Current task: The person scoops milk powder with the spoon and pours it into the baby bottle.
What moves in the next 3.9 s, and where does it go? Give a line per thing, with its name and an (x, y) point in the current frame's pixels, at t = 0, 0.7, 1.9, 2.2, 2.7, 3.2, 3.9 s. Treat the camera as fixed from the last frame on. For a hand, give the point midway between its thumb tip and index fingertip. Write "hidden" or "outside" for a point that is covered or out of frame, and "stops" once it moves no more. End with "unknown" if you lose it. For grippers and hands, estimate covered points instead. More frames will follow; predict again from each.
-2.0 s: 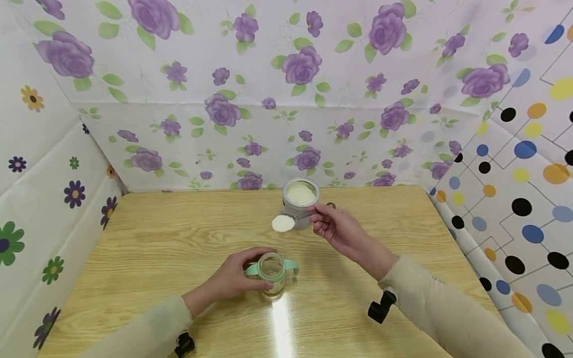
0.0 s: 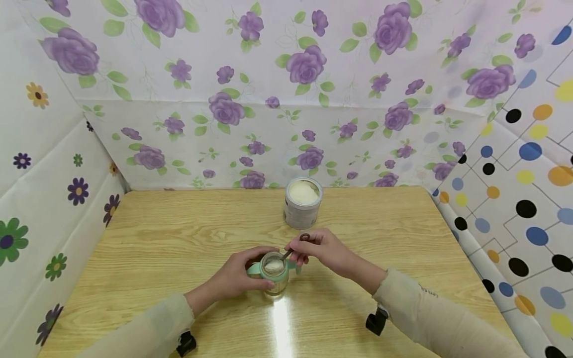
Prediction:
brown measuring spoon: (287, 255) (285, 262) (297, 240) (313, 214) (322, 188) stops
left hand: (274, 263) (274, 263) (274, 264) (274, 264) (274, 264) (274, 264) (267, 220)
right hand: (287, 245) (285, 256) (302, 227) (319, 205) (326, 182) stops

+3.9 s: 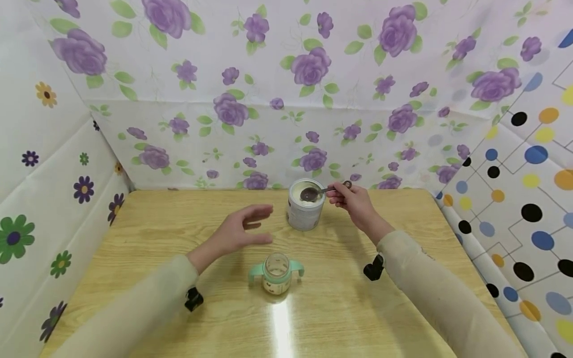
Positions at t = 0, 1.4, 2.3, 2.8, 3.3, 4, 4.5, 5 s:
brown measuring spoon: (324, 190) (323, 192) (323, 185) (322, 192) (319, 200) (324, 194) stops
left hand: (270, 221) (298, 192) stops

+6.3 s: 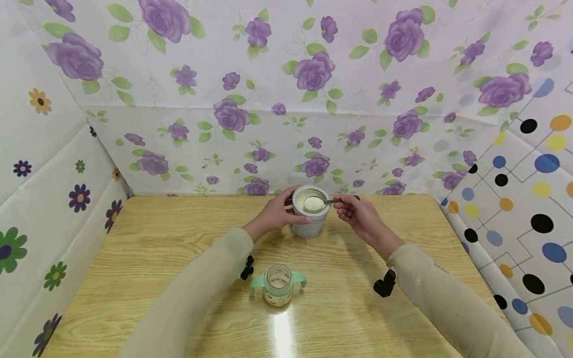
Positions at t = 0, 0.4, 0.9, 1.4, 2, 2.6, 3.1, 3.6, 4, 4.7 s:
brown measuring spoon: (329, 202) (330, 201) (330, 201) (329, 202) (328, 201) (328, 201) (327, 201) (329, 196) (325, 199) (305, 240)
left hand: (303, 201) (304, 201) (304, 201) (300, 200) (279, 216) (273, 262) (277, 276) stops
right hand: (334, 197) (334, 195) (334, 196) (333, 196) (332, 196) (333, 196) (331, 196) (334, 193) (331, 193) (311, 231)

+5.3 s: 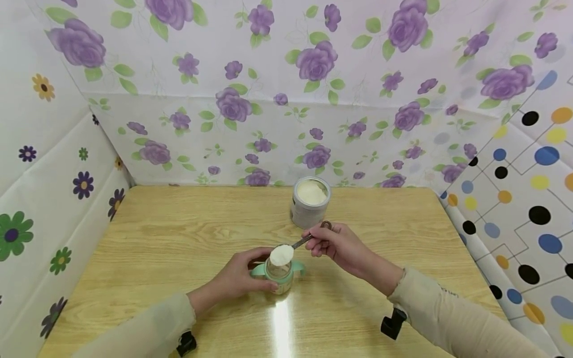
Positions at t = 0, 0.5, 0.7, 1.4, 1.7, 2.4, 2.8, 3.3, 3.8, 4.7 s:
brown measuring spoon: (300, 243) (297, 248) (295, 249) (292, 252) (291, 258) (290, 263) (288, 265) (293, 249) (313, 223) (329, 191)
right hand: (304, 232) (299, 237) (296, 238) (290, 243) (291, 250) (293, 256) (291, 255) (294, 240) (318, 212) (331, 184)

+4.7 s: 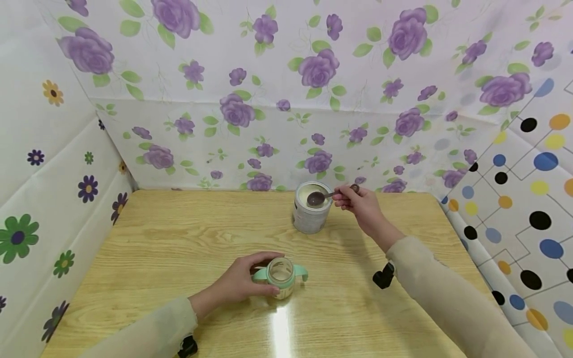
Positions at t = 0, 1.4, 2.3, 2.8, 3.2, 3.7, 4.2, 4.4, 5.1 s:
brown measuring spoon: (330, 195) (327, 198) (330, 198) (329, 195) (323, 195) (313, 195) (314, 200) (315, 202) (330, 198)
left hand: (279, 269) (290, 198) (305, 198) stops
right hand: (333, 188) (329, 192) (329, 190) (327, 189) (323, 188) (311, 187) (313, 196) (316, 197) (334, 192)

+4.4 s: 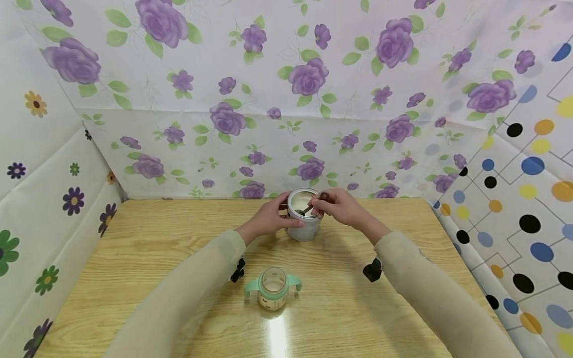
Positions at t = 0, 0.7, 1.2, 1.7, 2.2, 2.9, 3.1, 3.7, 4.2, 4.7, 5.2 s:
brown measuring spoon: (308, 209) (322, 204) (326, 200) (326, 202) (325, 203) (324, 203) stops
right hand: (308, 204) (326, 198) stops

